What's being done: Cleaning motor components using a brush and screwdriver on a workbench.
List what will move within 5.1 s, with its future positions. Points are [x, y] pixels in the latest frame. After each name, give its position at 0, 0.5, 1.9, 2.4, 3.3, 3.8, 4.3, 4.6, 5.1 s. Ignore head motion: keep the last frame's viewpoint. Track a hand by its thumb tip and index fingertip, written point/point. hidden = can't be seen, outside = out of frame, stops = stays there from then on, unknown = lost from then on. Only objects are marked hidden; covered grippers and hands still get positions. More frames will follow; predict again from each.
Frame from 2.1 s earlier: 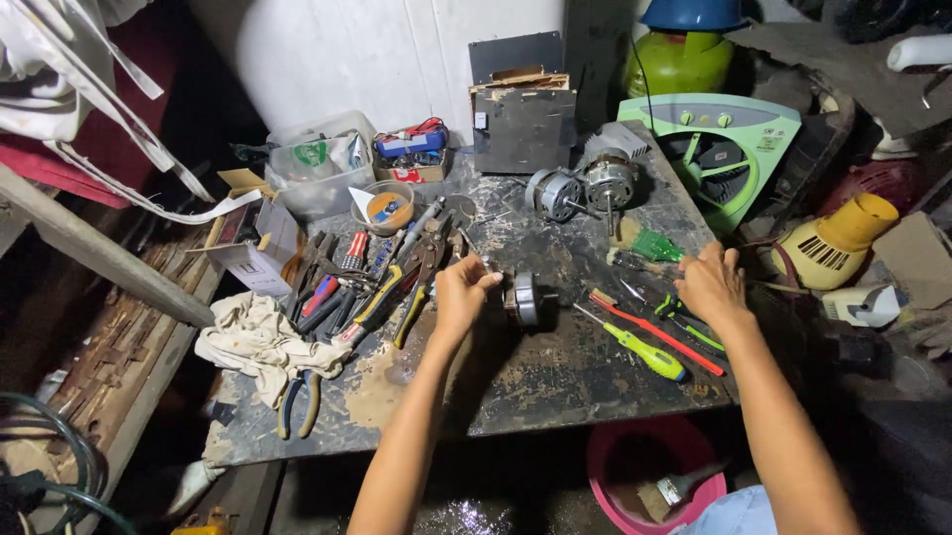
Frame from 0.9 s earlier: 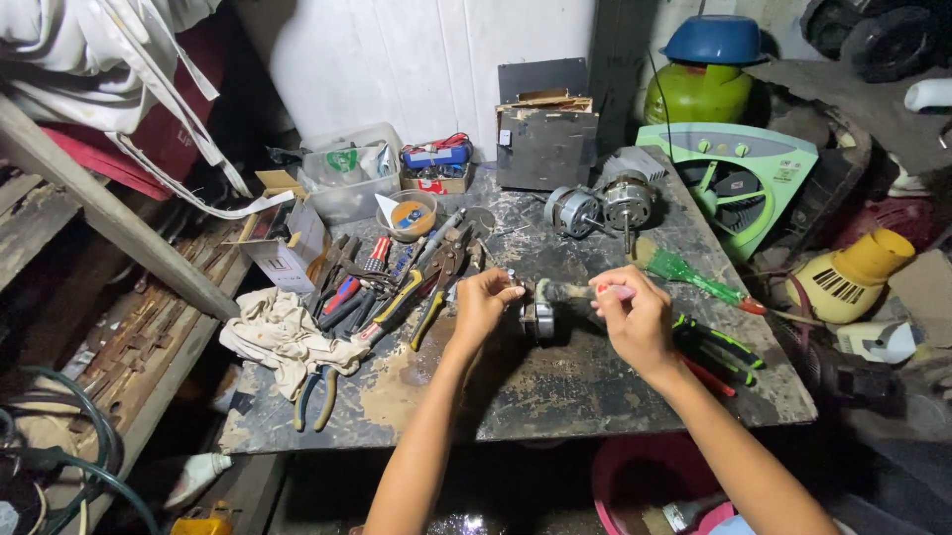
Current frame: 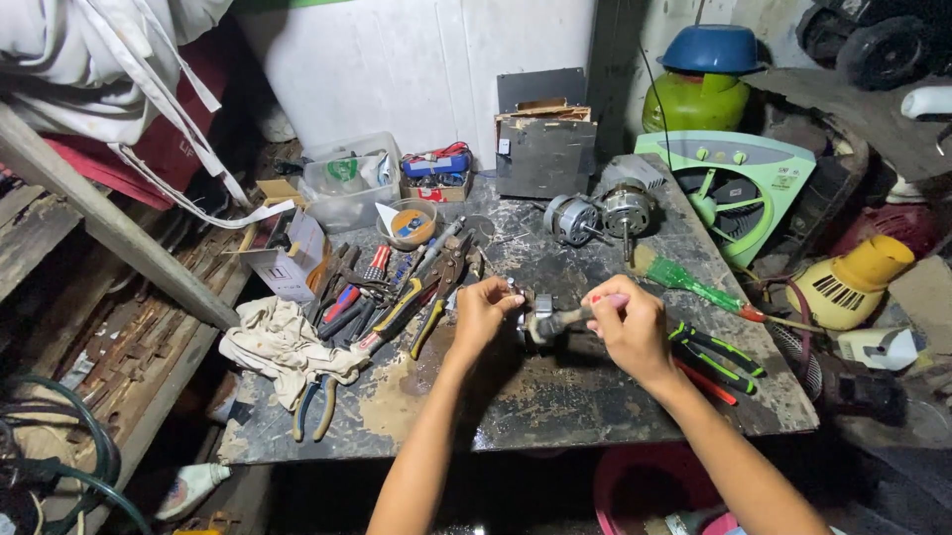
small silver electric motor: [540, 324] [537, 327] [534, 331] [526, 313] [524, 306] [522, 302] [523, 301] [530, 312] [526, 316]
small pink-handled brush: [574, 317] [538, 289] [529, 294] [565, 312] [576, 329] [572, 337] [588, 317] [605, 310] [584, 318]
left hand: [523, 303]/[514, 299] [524, 302]/[516, 296] [524, 302]/[516, 296] [513, 285]/[504, 283] [511, 267]/[506, 265] [509, 266]/[502, 265] [504, 267]/[497, 265] [517, 266]/[514, 266] [521, 269]/[518, 267]
right hand: [607, 295]/[589, 303] [546, 258]/[552, 266] [524, 282]/[528, 276] [568, 314]/[571, 312] [592, 331]/[583, 330] [582, 340]/[574, 336] [599, 324]/[591, 319] [622, 314]/[610, 312] [600, 324]/[590, 320]

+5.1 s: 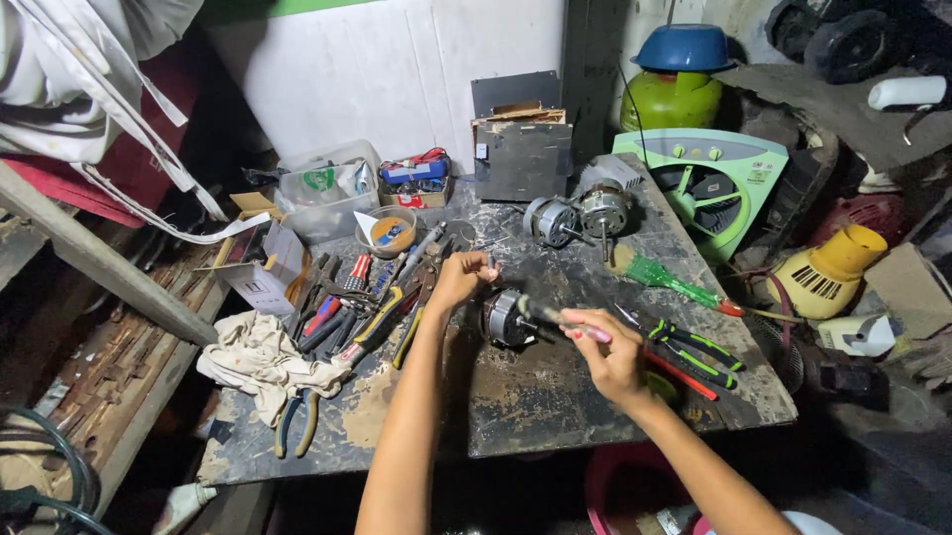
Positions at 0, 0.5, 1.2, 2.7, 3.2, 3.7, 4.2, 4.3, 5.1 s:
small silver electric motor: [507, 320] [510, 319] [501, 340] [466, 354] [487, 322] stops
small pink-handled brush: [562, 320] [561, 348] [583, 320] [559, 331] stops
lime-green handled screwdriver: [657, 385] [657, 385] [657, 385] [657, 385] [657, 385] [657, 385] [626, 357] [626, 357] [567, 351]
left hand: [501, 273]/[497, 271] [501, 274]/[498, 272] [491, 315]/[494, 306] [443, 375]/[437, 384] [464, 292]/[460, 290] [475, 289]/[472, 291] [475, 279]/[468, 278] [475, 277]/[467, 275] [476, 285]/[468, 285]
right hand: [576, 326]/[566, 322] [571, 343]/[561, 342] [602, 314]/[590, 311] [666, 327]/[663, 328] [668, 344]/[663, 348] [674, 350]/[667, 358] [632, 380]/[645, 378] [633, 375]/[648, 373] [573, 359]/[575, 344]

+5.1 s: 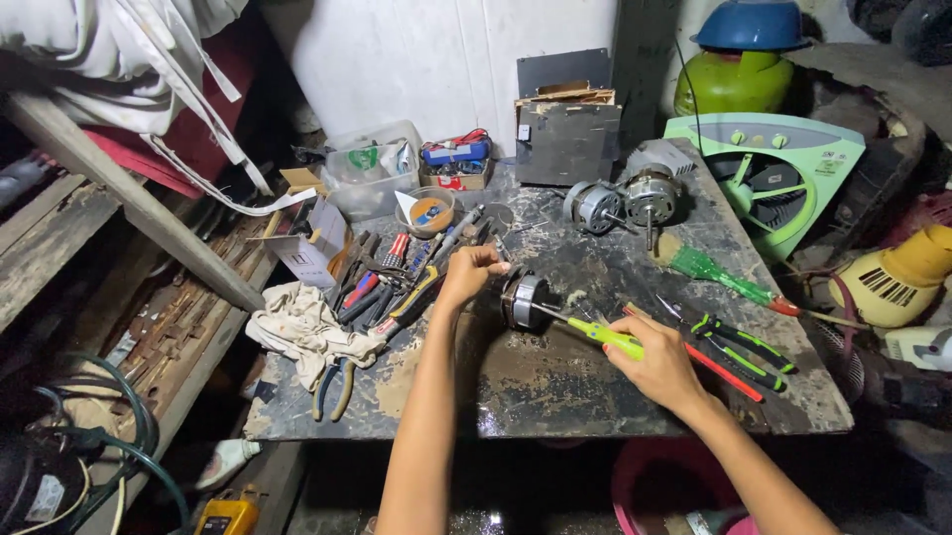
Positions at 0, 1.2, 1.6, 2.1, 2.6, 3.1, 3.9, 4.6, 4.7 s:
lime-green handled screwdriver: [599, 333] [581, 338] [575, 339] [571, 339] [568, 334] stops
left hand: [510, 268]/[502, 268] [509, 277]/[503, 274] [512, 279]/[505, 275] [512, 277]/[504, 271] [518, 280]/[511, 272] [496, 312]/[497, 300] [495, 309]/[496, 300] stops
right hand: [607, 348]/[609, 333] [583, 348]/[589, 338] [580, 350]/[587, 341] [585, 337]/[584, 347] [578, 347]/[582, 331] [577, 350]/[583, 336] [573, 350]/[576, 333] stops

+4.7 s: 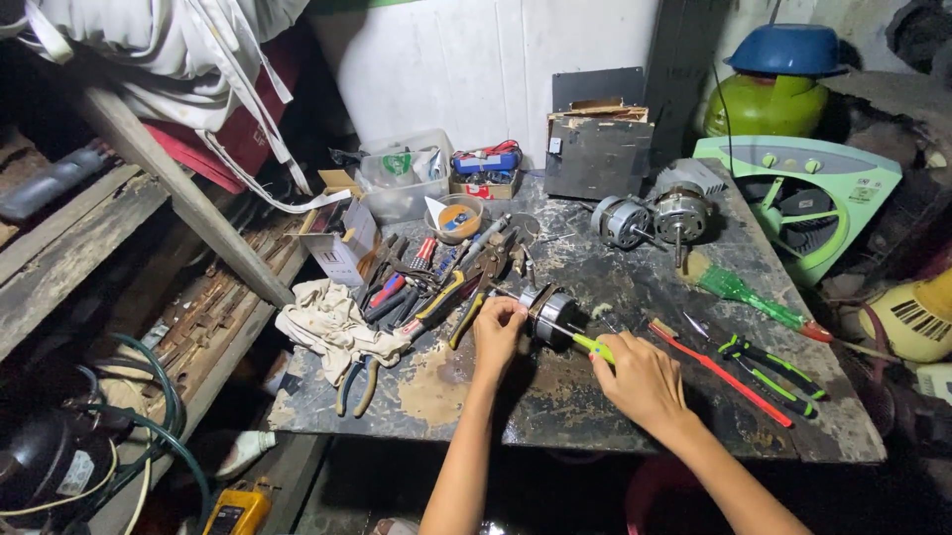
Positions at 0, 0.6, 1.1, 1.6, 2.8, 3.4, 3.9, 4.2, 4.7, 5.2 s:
right hand: [594, 360]/[600, 344] [598, 356]/[601, 340] [594, 358]/[599, 342] [596, 358]/[600, 342] [593, 361]/[589, 363] [602, 360]/[597, 337] [603, 366]/[596, 343] stops

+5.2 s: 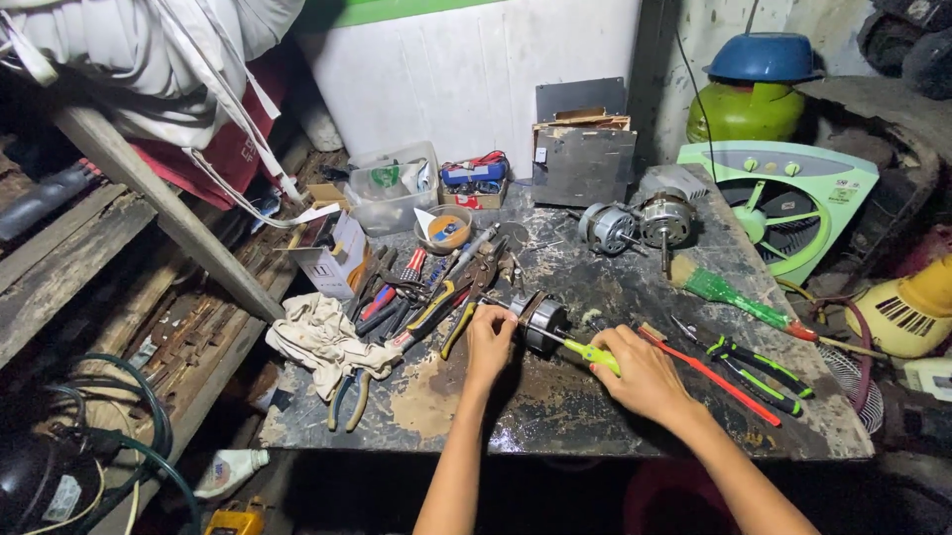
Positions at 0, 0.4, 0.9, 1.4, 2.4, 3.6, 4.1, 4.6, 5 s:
right hand: [596, 369]/[593, 349] [593, 365]/[593, 349] [589, 364]/[588, 346] [592, 367]/[588, 350] [589, 372]/[593, 371] [587, 363]/[591, 345] [595, 365]/[591, 343] [597, 363]/[592, 347] [584, 368]/[580, 369]

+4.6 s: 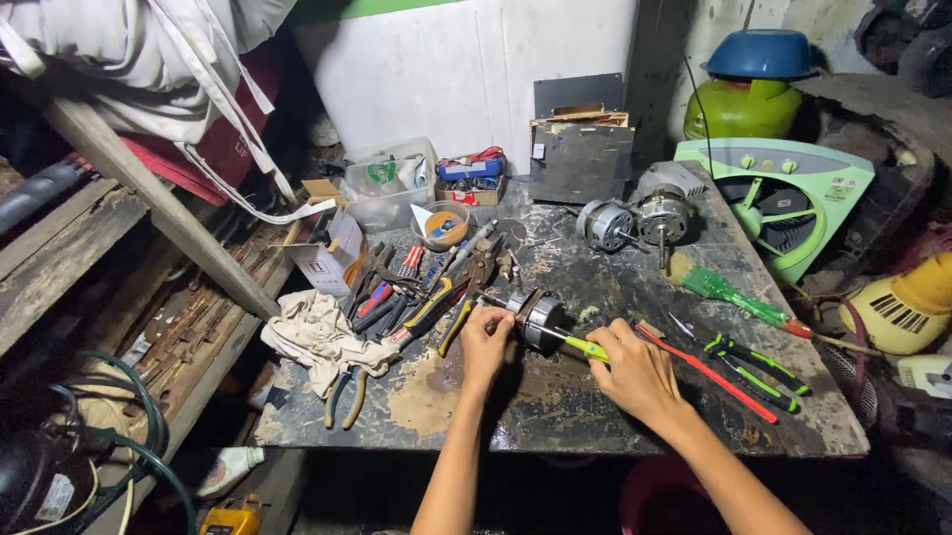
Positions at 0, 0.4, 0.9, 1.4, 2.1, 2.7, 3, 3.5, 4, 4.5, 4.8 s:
lime-green handled screwdriver: [585, 346] [583, 362] [585, 354] [585, 346] [587, 346] [583, 358] [589, 352] [588, 348] [592, 345] [610, 336] [595, 344]
right hand: [595, 360]/[590, 344] [583, 366]/[578, 367] [585, 364]/[583, 356] [588, 360]/[587, 341] [591, 360]/[591, 342] [585, 375]/[585, 358] [593, 367]/[592, 352] [594, 364]/[593, 344] [593, 360]/[595, 340] [618, 351]/[626, 338] [587, 340]/[592, 331]

